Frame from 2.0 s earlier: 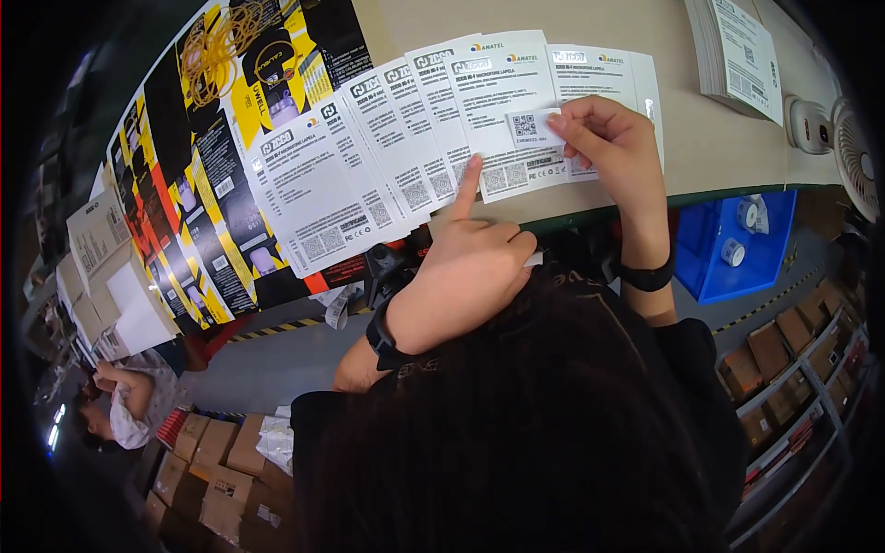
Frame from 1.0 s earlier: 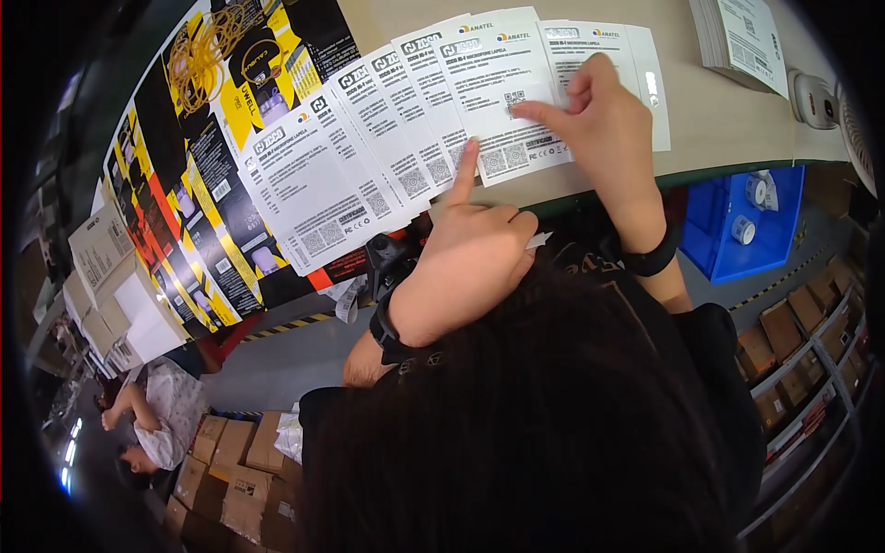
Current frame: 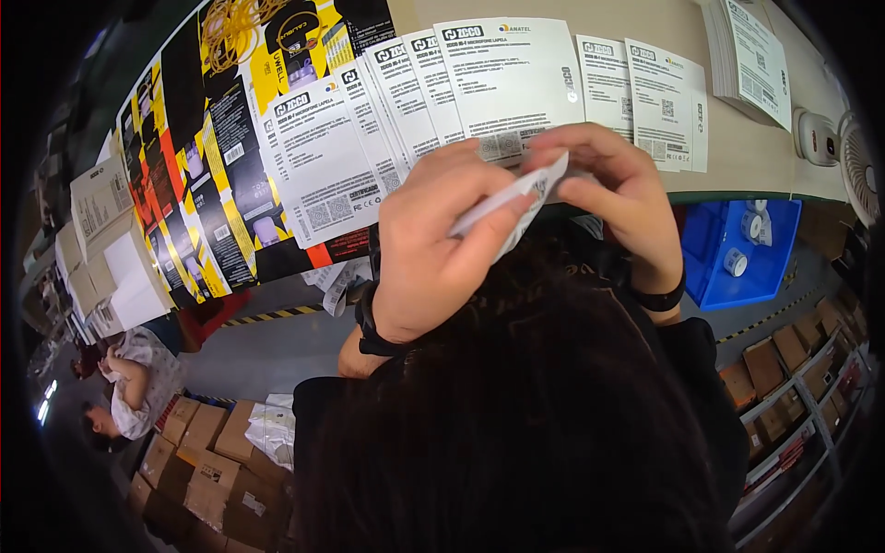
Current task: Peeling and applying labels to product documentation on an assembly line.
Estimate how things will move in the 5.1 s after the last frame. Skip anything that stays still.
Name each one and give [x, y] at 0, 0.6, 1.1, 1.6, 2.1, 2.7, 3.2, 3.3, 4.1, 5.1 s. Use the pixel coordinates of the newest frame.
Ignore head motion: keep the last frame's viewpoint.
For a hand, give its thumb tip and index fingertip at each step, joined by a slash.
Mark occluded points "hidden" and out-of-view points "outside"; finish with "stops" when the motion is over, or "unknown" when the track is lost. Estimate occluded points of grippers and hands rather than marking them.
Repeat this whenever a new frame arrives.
white printed product sheet: [509, 86] [509, 86] [509, 86] [509, 86] [509, 86] [509, 86] [472, 72] [492, 67] [546, 37] [546, 37]
white label backing strip: [514, 202] [506, 173] [500, 190] [506, 180] [521, 200] [502, 205] [487, 210] [484, 212] [473, 206] [475, 210]
QR code sticker: hidden [536, 157] [515, 79] [568, 53] outside [542, 1] [440, 14] [411, 45] [459, 77] [461, 81]
QR code sticker: hidden hidden [519, 176] [540, 159] [518, 59] [505, 67] [477, 66] hidden hidden hidden
left hand: [521, 209]/[517, 182] [527, 184]/[501, 164] [493, 165]/[481, 131] [520, 174]/[511, 177] [523, 196]/[502, 196] unknown
right hand: [564, 176]/[545, 131] [560, 148]/[566, 112] [530, 191]/[542, 93] [568, 148]/[585, 63] [563, 69]/outside [522, 56]/[551, 9] [480, 82]/[476, 6] [468, 127]/[429, 63] [475, 67]/[480, 70] [480, 77]/[518, 71]

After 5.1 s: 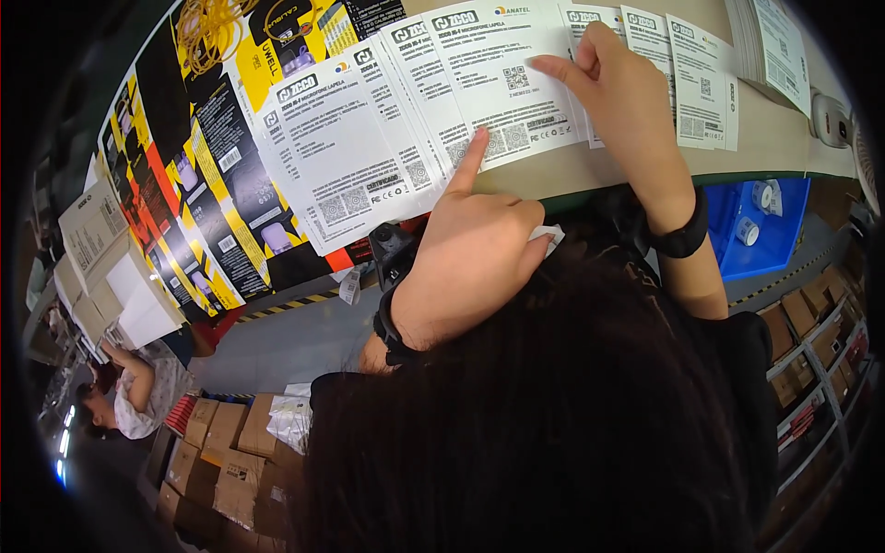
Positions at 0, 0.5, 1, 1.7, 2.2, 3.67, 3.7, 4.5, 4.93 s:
white printed product sheet: [503, 83] [545, 68] [558, 38] stops
white printed product sheet: [429, 94] [429, 94] [429, 94] [429, 94] [429, 94] [429, 94] [429, 94] [479, 106] [525, 101]
white printed product sheet: hidden hidden hidden hidden hidden hidden hidden [411, 127] [450, 116]
white label backing strip: [549, 236] [518, 270] [472, 238] [530, 253] [540, 253] [511, 223] [511, 223] [488, 261] [508, 254]
QR code sticker: hidden hidden [517, 224] [651, 108] [555, 89] [514, 9] [514, 9] [401, 72] [492, 59]
QR code sticker: hidden hidden hidden [568, 240] [541, 226] [474, 87] [473, 87] hidden hidden
left hand: [537, 236]/[528, 233] [509, 266]/[498, 265] [497, 240]/[480, 221] [538, 254]/[520, 246] [535, 229]/[527, 199] [510, 221]/[490, 228] [510, 222]/[490, 229] [484, 258]/[464, 263] [498, 255]/[480, 257]
right hand: [544, 77]/[588, 73] [526, 192]/[505, 101] [542, 239]/[536, 214] [654, 144]/[658, 104] [558, 226]/[586, 122] [499, 86]/[523, 21] [497, 88]/[522, 21] [454, 192]/[410, 111] [513, 172]/[492, 83]

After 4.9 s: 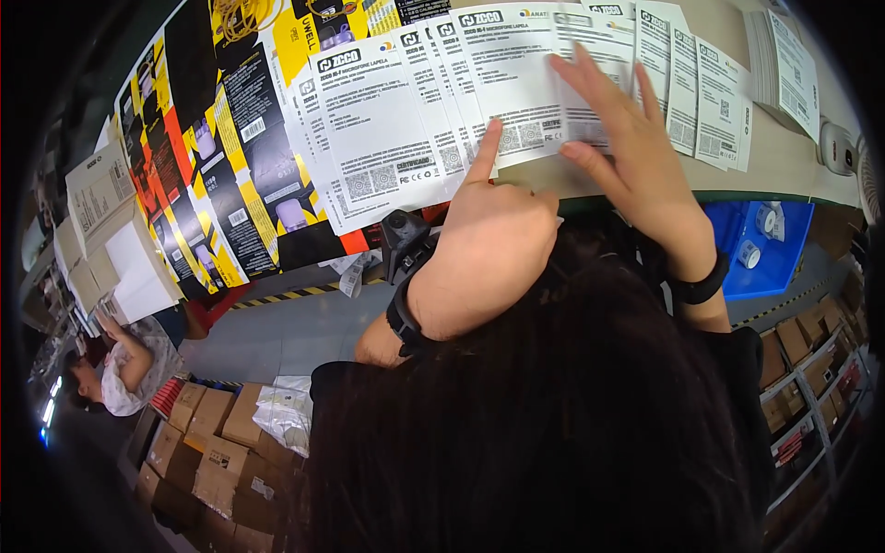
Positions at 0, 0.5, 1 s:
white printed product sheet: [592, 76] [610, 43] [610, 43]
QR code sticker: [567, 35] [562, 71] [552, 75]
right hand: [572, 141]/[567, 54] [595, 72]/[587, 75] [577, 68]/[577, 71]

